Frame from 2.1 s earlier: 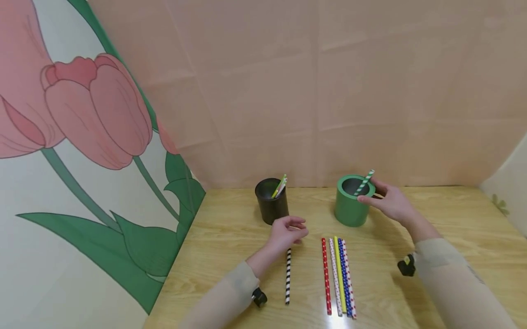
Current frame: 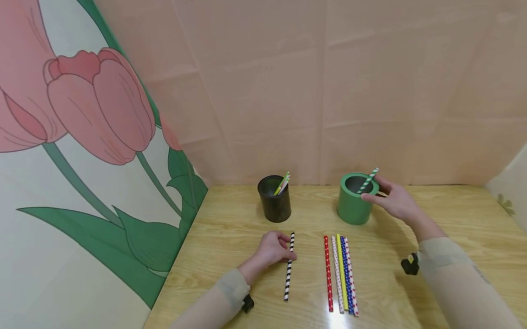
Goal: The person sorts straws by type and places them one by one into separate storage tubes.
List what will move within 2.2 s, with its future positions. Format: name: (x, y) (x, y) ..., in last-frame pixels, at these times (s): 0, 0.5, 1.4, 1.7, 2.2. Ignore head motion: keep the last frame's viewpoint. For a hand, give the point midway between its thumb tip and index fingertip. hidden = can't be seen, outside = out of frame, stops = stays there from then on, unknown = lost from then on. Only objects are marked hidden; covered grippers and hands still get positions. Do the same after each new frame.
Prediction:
black and white striped straw: (289, 267) (288, 265) (285, 259) (288, 254) (290, 246)
left hand: (304, 250) (301, 249) (300, 244) (302, 239) (302, 231)

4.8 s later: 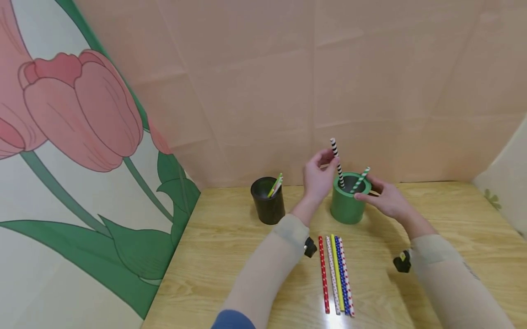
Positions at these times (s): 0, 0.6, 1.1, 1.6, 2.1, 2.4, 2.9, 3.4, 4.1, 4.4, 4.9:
black and white striped straw: (338, 168) (347, 177) (347, 171) (363, 182) stops
left hand: (348, 154) (358, 165) (356, 170) (354, 171) (345, 172) (337, 178) (326, 219) (329, 249) (333, 254) stops

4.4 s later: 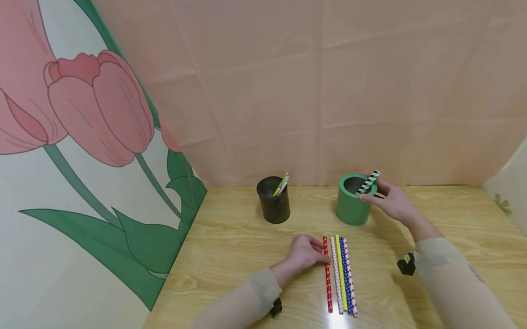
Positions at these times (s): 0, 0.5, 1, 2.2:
red straw with white dots: (328, 274) (325, 274) (318, 268) (319, 250)
left hand: (337, 254) (336, 255) (333, 253) (331, 234)

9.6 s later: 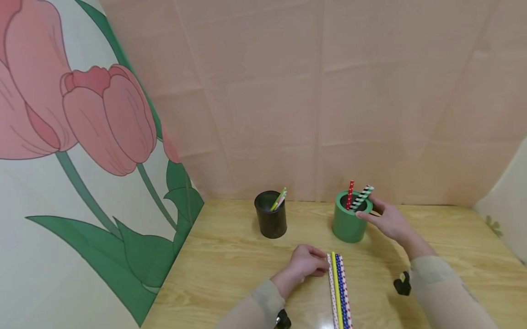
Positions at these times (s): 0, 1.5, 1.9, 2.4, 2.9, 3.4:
white straw with small pink pattern: (333, 292) (333, 293) (328, 291) (319, 289) (317, 286) (315, 278)

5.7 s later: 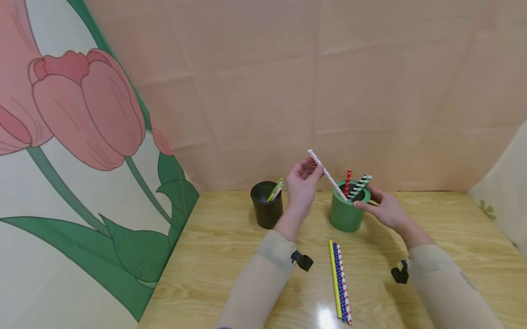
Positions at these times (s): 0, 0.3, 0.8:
white straw with small pink pattern: (328, 175) (334, 175) (342, 183)
left hand: (331, 163) (339, 163) (351, 171)

